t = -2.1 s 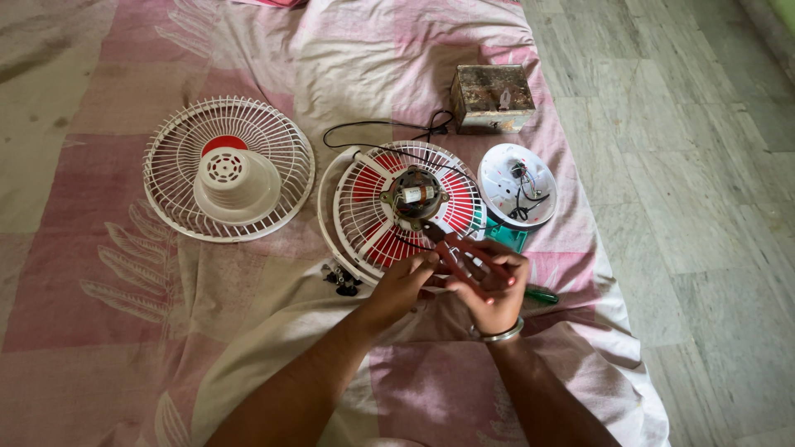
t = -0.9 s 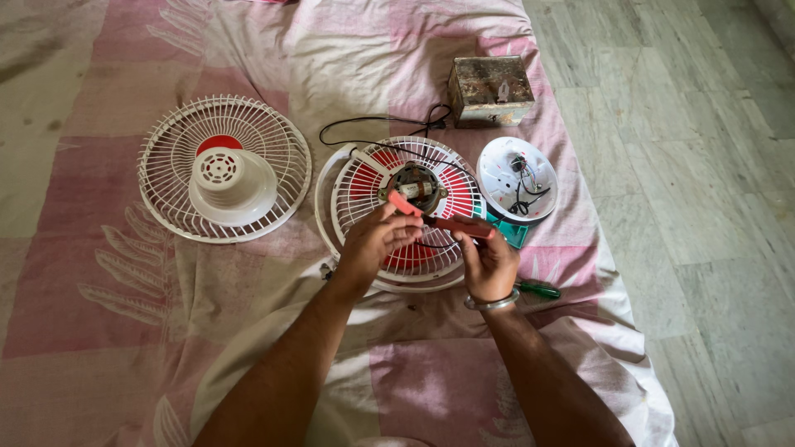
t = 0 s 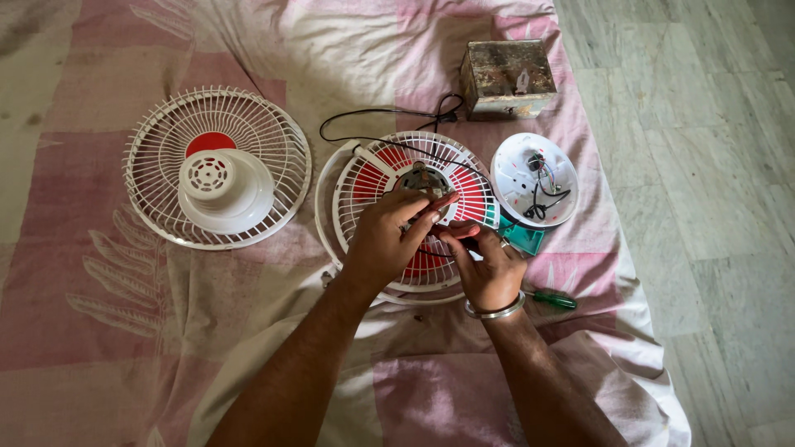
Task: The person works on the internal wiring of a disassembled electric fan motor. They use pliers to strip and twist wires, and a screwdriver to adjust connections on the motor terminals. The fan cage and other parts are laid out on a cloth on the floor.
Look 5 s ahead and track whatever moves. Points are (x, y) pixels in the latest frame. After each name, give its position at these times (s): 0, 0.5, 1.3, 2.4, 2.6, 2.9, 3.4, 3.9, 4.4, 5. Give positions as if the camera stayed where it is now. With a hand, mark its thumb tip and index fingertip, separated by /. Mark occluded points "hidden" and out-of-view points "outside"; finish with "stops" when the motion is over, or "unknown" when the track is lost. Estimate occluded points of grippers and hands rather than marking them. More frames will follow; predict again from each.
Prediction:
left hand: (435, 214)/(432, 197) (424, 205)/(424, 191) (425, 213)/(421, 198) (461, 258)/(435, 176) (455, 244)/(436, 177) (423, 204)/(428, 179) (435, 219)/(433, 203) (457, 255)/(436, 178) (439, 217)/(429, 178) (440, 228)/(433, 212)
right hand: (446, 237)/(462, 228) (443, 239)/(460, 233) (459, 230)/(479, 210) (434, 248)/(456, 196) (442, 242)/(448, 215) (444, 235)/(458, 220) (439, 241)/(471, 213) (440, 253)/(456, 215) (449, 238)/(458, 201) (454, 235)/(476, 217)

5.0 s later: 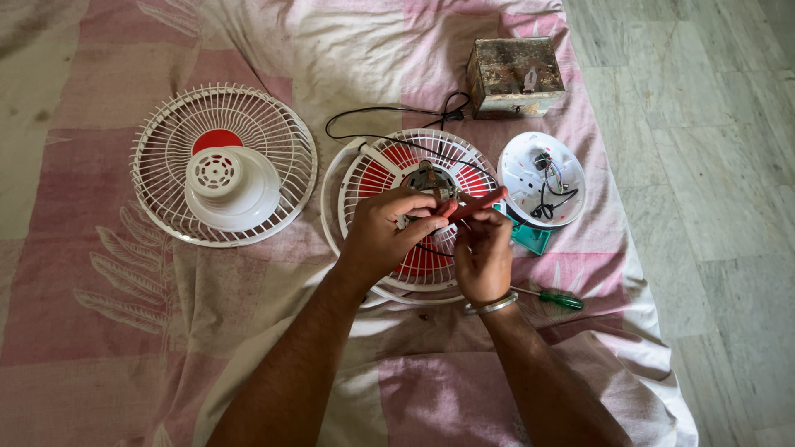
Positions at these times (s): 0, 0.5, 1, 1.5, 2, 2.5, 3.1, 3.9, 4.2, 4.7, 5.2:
left hand: (444, 224)/(437, 207) (456, 238)/(447, 191) (441, 211)/(441, 178) (436, 209)/(436, 192) (457, 237)/(447, 195) (456, 235)/(437, 173) (453, 225)/(447, 201) (464, 234)/(430, 158) (454, 222)/(437, 172) (460, 238)/(449, 215) (459, 235)/(437, 173)
right hand: (459, 231)/(481, 213) (446, 243)/(470, 202) (447, 242)/(452, 206) (463, 227)/(483, 204) (441, 243)/(474, 197) (451, 240)/(456, 203) (462, 226)/(472, 201) (450, 241)/(447, 225) (455, 231)/(458, 208) (448, 245)/(467, 198) (448, 240)/(451, 206)

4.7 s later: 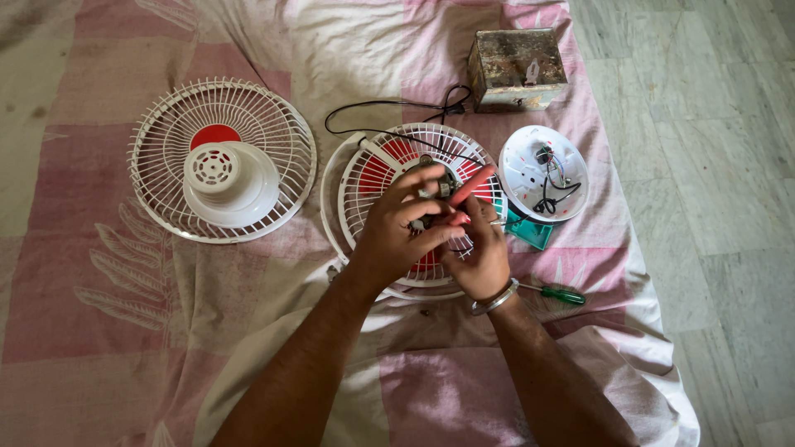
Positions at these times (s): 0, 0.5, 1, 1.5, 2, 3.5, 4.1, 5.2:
red-handled pliers: (456, 202) (447, 209) (455, 210) (450, 214) (445, 213) (445, 213) (441, 213) (454, 209)
left hand: (459, 235)/(448, 212) (458, 232)/(436, 169) (441, 211)/(435, 190) (468, 252)/(454, 217) (436, 202)/(433, 182) (434, 199)/(433, 184) (466, 240)/(463, 225) (440, 206)/(440, 187)
right hand: (448, 242)/(467, 194) (447, 237)/(450, 202) (456, 223)/(474, 203) (440, 237)/(460, 189) (448, 227)/(455, 201) (450, 228)/(453, 213) (432, 250)/(450, 199) (461, 221)/(466, 200)

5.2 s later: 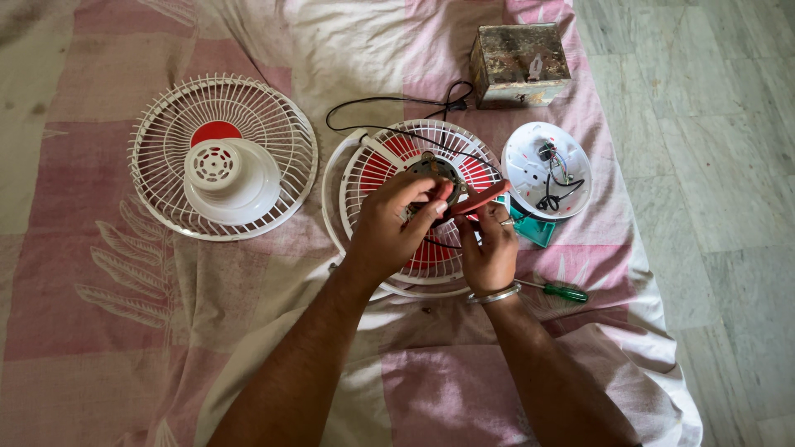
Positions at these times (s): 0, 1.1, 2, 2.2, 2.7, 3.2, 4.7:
left hand: (441, 203)/(442, 184) (450, 217)/(441, 198) (444, 204)/(442, 186) (454, 219)/(445, 196) (469, 241)/(445, 167) (431, 194)/(434, 179) (461, 224)/(451, 208)
right hand: (462, 219)/(468, 197) (457, 220)/(472, 194) (459, 218)/(480, 181) (443, 235)/(482, 180) (449, 236)/(459, 190) (449, 225)/(453, 210) (443, 242)/(462, 194)

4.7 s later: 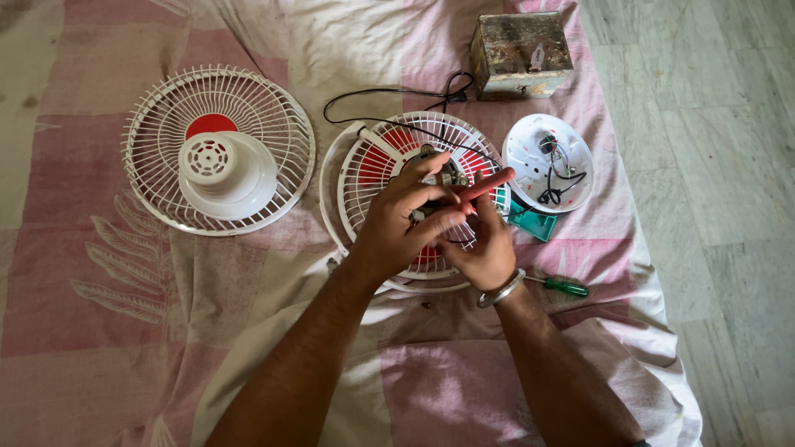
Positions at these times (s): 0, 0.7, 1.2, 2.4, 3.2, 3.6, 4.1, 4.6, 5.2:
red-handled pliers: (465, 197) (449, 205) (468, 198) (450, 205) (454, 205) (457, 203) (465, 205) (458, 201) (464, 205)
left hand: (463, 219)/(453, 203) (472, 228)/(453, 163) (463, 221)/(462, 204) (471, 238)/(458, 178) (436, 199)/(445, 175) (449, 225)/(447, 206) (393, 159)/(387, 129) (445, 204)/(450, 181) (470, 237)/(460, 199)
right hand: (445, 238)/(464, 189) (448, 234)/(451, 199) (460, 215)/(474, 183) (454, 238)/(465, 186) (458, 221)/(472, 186) (442, 232)/(483, 180) (458, 223)/(479, 178) (464, 216)/(479, 181) (446, 227)/(474, 185)

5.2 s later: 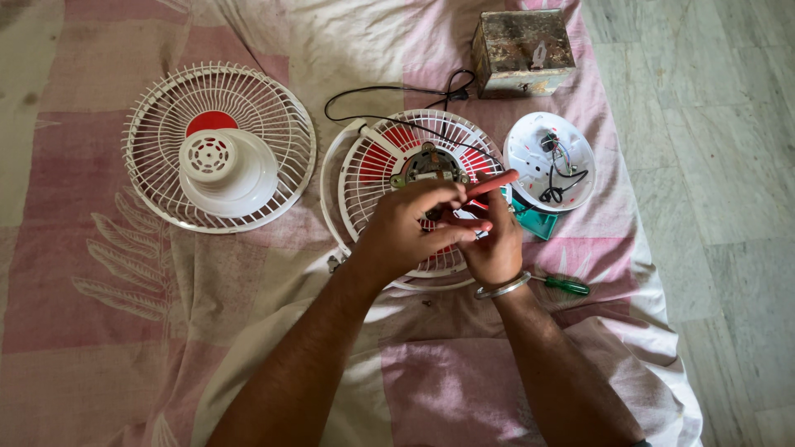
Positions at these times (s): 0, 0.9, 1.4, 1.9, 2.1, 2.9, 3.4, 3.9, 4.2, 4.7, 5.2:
red-handled pliers: (466, 202) (458, 203) (468, 202) (462, 201) (456, 202) (467, 203) (459, 207) (449, 207) (467, 202) (451, 208) (449, 207)
left hand: (472, 234)/(462, 196) (439, 193)/(447, 170) (451, 199)/(458, 177) (446, 194)/(453, 173) (441, 190)/(444, 168) (450, 204)/(455, 166) (448, 218)/(455, 160) (439, 192)/(440, 167) (450, 211)/(441, 199) (472, 244)/(455, 166) (465, 229)/(447, 166)
right hand: (448, 224)/(476, 183) (458, 215)/(475, 177) (465, 212)/(486, 174) (463, 212)/(474, 191) (459, 215)/(468, 200) (455, 225)/(459, 216) (454, 231)/(459, 213) (452, 223)/(464, 208) (470, 214)/(506, 177) (449, 230)/(481, 172) (453, 227)/(458, 194)

